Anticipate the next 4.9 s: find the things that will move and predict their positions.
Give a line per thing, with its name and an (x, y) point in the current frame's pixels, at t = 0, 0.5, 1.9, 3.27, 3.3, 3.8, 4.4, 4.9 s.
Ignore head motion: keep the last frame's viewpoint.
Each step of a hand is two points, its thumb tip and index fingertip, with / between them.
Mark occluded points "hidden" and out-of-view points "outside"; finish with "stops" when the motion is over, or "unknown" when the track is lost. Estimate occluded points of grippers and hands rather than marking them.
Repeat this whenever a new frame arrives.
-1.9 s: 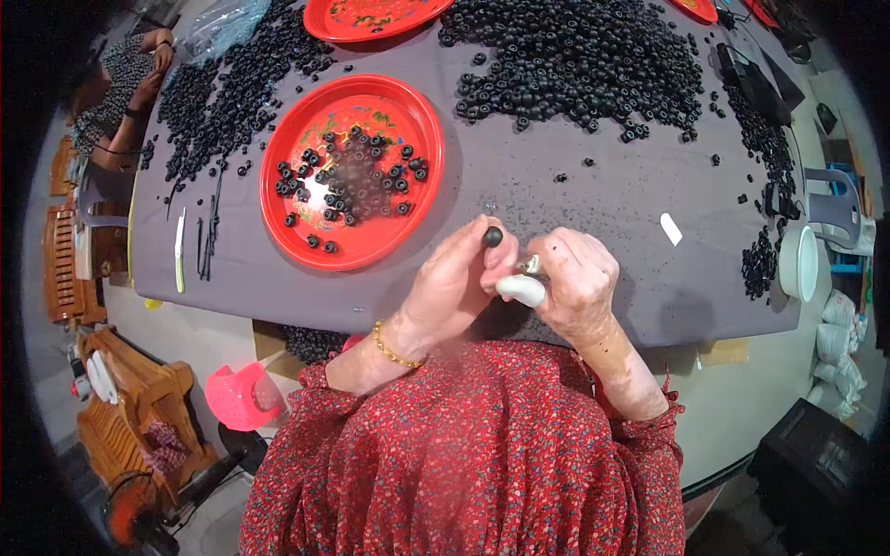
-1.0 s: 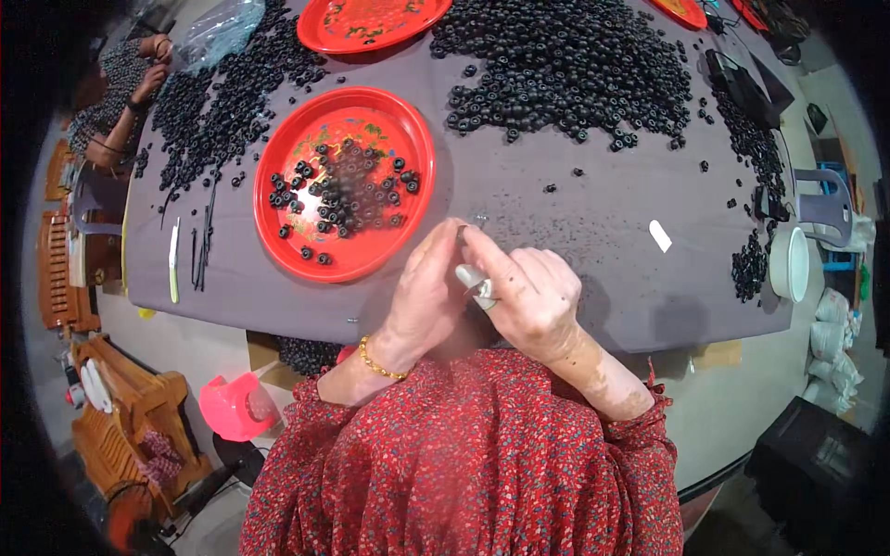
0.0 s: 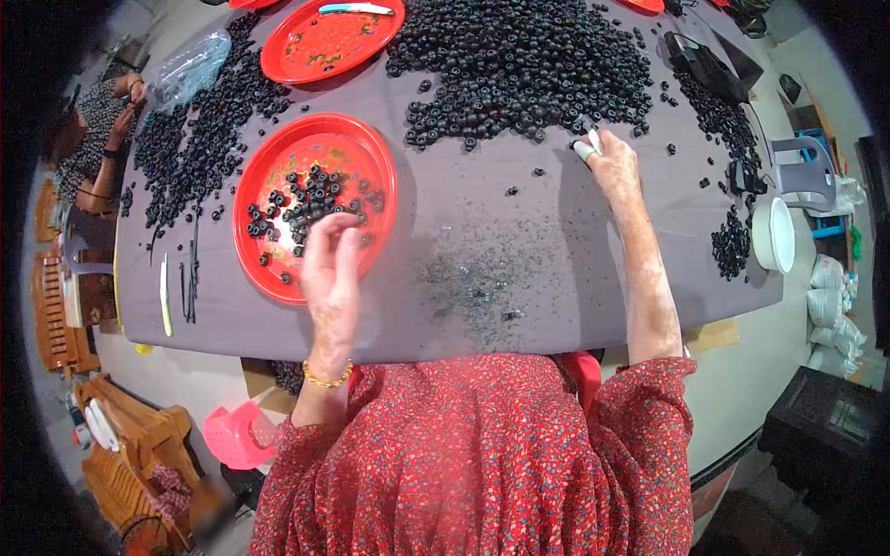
small knife with blue handle: (595, 142) (517, 242) (477, 262) (478, 258) (478, 257) (492, 263) (477, 243) (524, 186)
black bead: hidden (482, 236) (460, 256) (459, 257) (460, 257) (455, 251) (437, 268) hidden
left hand: (349, 233)/(352, 220) (474, 240)/(473, 236) (434, 242)/(465, 250) (434, 243)/(462, 249) (434, 243)/(462, 249) (436, 235)/(467, 248) (418, 247)/(442, 266) (315, 222)/(303, 211)
right hand: (579, 144)/(590, 142) (493, 248)/(500, 226) (457, 266)/(487, 255) (456, 267)/(487, 255) (459, 268)/(487, 256) (466, 266)/(488, 257) (447, 254)/(465, 253) (513, 192)/(518, 185)

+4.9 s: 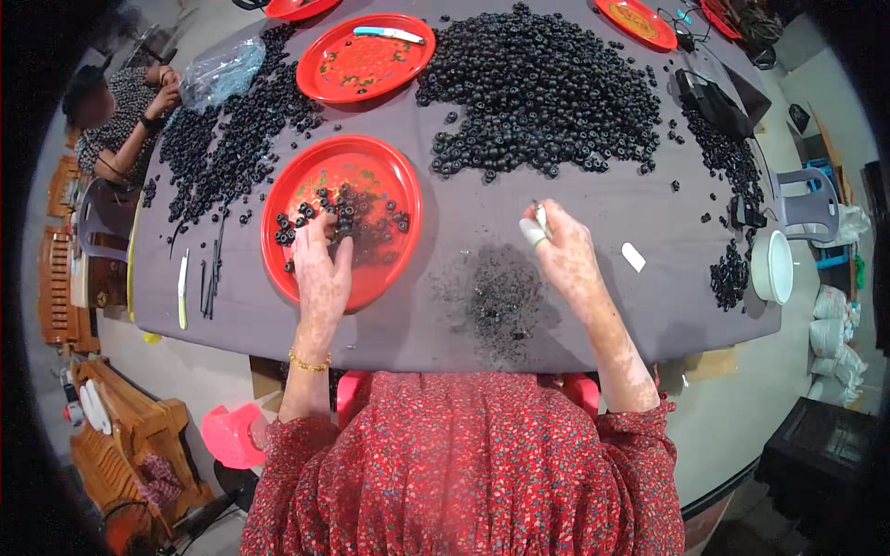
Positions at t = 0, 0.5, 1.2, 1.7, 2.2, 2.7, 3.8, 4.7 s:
small knife with blue handle: (541, 217) (578, 121) (612, 175) (616, 217) (607, 235) (613, 305) (550, 262) (521, 241)
bunch of black beads: (534, 138) (539, 129) (539, 160) (539, 203) (536, 193) stops
black bead: hidden hidden hidden hidden hidden hidden (504, 261) (486, 242)
left hand: (344, 234)/(334, 222) (512, 114)/(496, 82) (540, 124)/(534, 104) (541, 172)/(536, 146) (509, 212)/(498, 183) (479, 241)/(486, 235) (492, 243)/(517, 261) (472, 229)/(495, 251)
right hand: (530, 222)/(535, 216) (587, 130)/(580, 103) (565, 132)/(560, 108) (570, 177)/(559, 144) (603, 239)/(599, 223) (545, 259)/(557, 246) (519, 265)/(517, 240) (530, 255)/(525, 234)

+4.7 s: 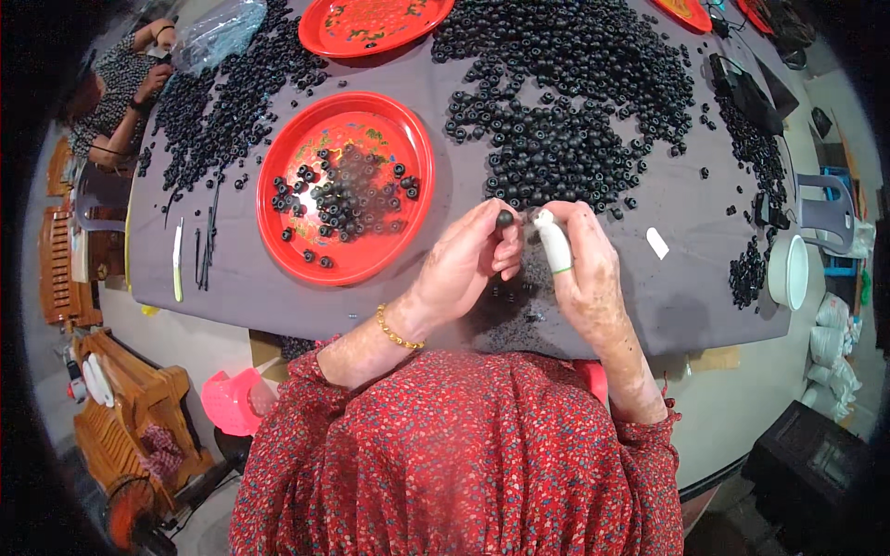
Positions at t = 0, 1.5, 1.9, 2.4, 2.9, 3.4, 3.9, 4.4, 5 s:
small knife with blue handle: (542, 220) (544, 239) (539, 255) (549, 267) (577, 232) (623, 218) (565, 241) (584, 236) (557, 237)
black bead: (505, 218) (522, 237) (522, 247) (514, 244) hidden hidden hidden hidden hidden
black bead: hidden hidden hidden hidden hidden hidden (547, 230) (534, 231) (526, 225)
left hand: (490, 203)/(514, 229) (494, 218)/(526, 236) (503, 219)/(525, 247) (502, 219)/(510, 262) (408, 195)/(416, 210) (421, 205)/(413, 188) (536, 224)/(548, 236) (516, 214)/(538, 241) (511, 209)/(532, 229)
right hand: (552, 236)/(547, 212) (527, 239)/(551, 232) (523, 253)/(551, 250) (531, 268)/(551, 256) (566, 230)/(586, 223) (610, 218)/(623, 210) (558, 245)/(553, 217) (555, 236)/(554, 214) (535, 240)/(537, 214)

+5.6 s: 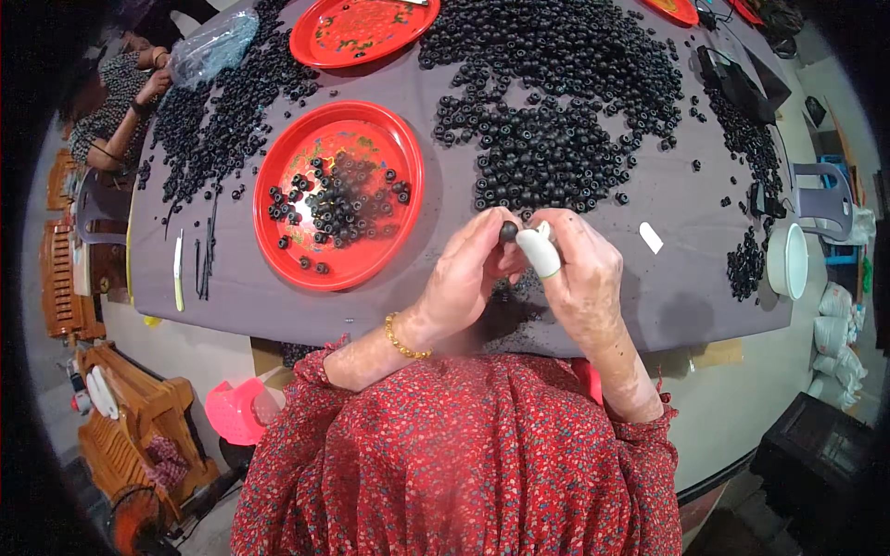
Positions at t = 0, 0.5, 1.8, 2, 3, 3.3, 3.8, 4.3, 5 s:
small knife with blue handle: (542, 232) (538, 239) (544, 251) (534, 244) (529, 258) (641, 196) (519, 242) (497, 236) (498, 236)
black bead: (509, 231) (514, 238) (509, 243) (507, 245) (468, 219) (391, 209) hidden hidden hidden
left hand: (489, 210)/(514, 238) (491, 214)/(522, 230) (487, 219)/(517, 243) (485, 222)/(516, 236) (449, 204)/(469, 227) (380, 199)/(401, 219) (441, 206)/(459, 249) (448, 216)/(484, 221) (447, 223)/(481, 232)
right hand: (539, 234)/(540, 222) (497, 251)/(544, 238) (500, 266)/(546, 248) (489, 261)/(543, 249) (534, 249)/(546, 225) (631, 195)/(643, 189) (492, 248)/(520, 238) (463, 250)/(508, 235) (471, 249)/(508, 236)

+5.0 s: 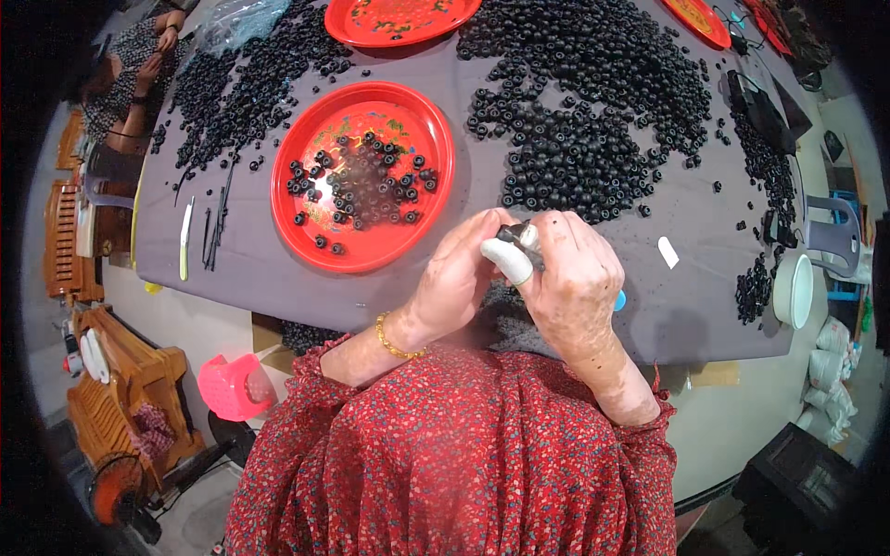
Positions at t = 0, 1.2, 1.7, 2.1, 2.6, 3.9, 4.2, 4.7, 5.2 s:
small knife with blue handle: (528, 235) (532, 245) (545, 276) (624, 235) (657, 215) (554, 236) (550, 237) (545, 239) (545, 255)
black bead: (644, 210) (644, 210) (644, 210) (644, 210) (645, 207) (525, 226) (530, 233) (526, 236) (532, 242)
left hand: (479, 217)/(511, 230) (494, 217)/(517, 240) (506, 217)/(511, 259) (414, 182)/(427, 195) (415, 193)/(415, 181) (506, 207)/(532, 228) (503, 213)/(539, 224) (505, 220)/(531, 232) (505, 220)/(533, 236)
right hand: (499, 245)/(538, 236) (517, 249)/(547, 244) (525, 272)/(557, 273) (622, 238)/(631, 228) (649, 217)/(657, 205) (536, 241)/(558, 223) (515, 250)/(556, 231) (515, 248)/(554, 239) (530, 254)/(555, 250)

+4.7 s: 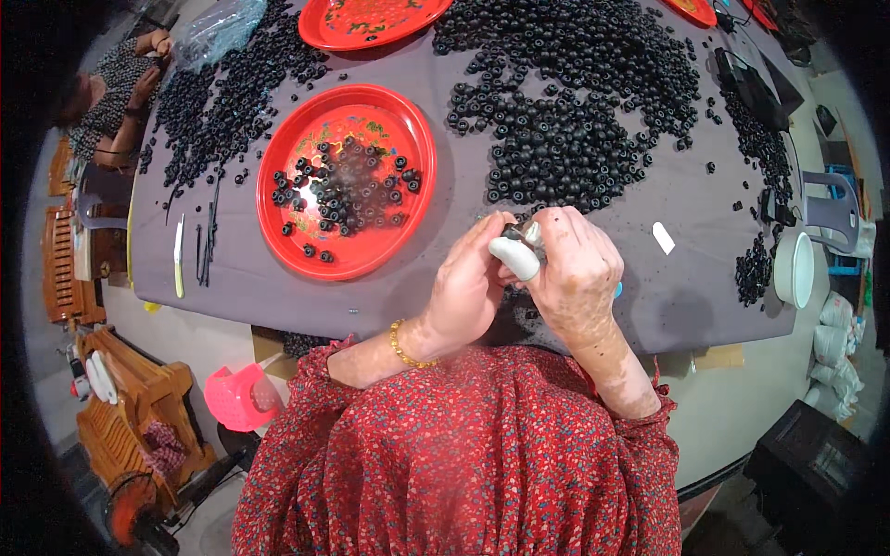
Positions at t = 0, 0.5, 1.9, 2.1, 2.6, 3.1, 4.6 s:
small knife with blue handle: (531, 234) (533, 250) (618, 288) (613, 295) (564, 248) (559, 264) (532, 240)
left hand: (489, 217)/(516, 227) (489, 217)/(519, 232) (441, 223)/(440, 217) (459, 234)/(457, 228) (498, 226)/(526, 225) (492, 226)/(519, 223) (485, 214)/(515, 231)
right hand: (501, 245)/(541, 233) (518, 250)/(543, 245) (549, 239)/(549, 223) (542, 245)/(545, 227) (528, 237)/(525, 218) (520, 251)/(528, 218) (497, 253)/(536, 228)

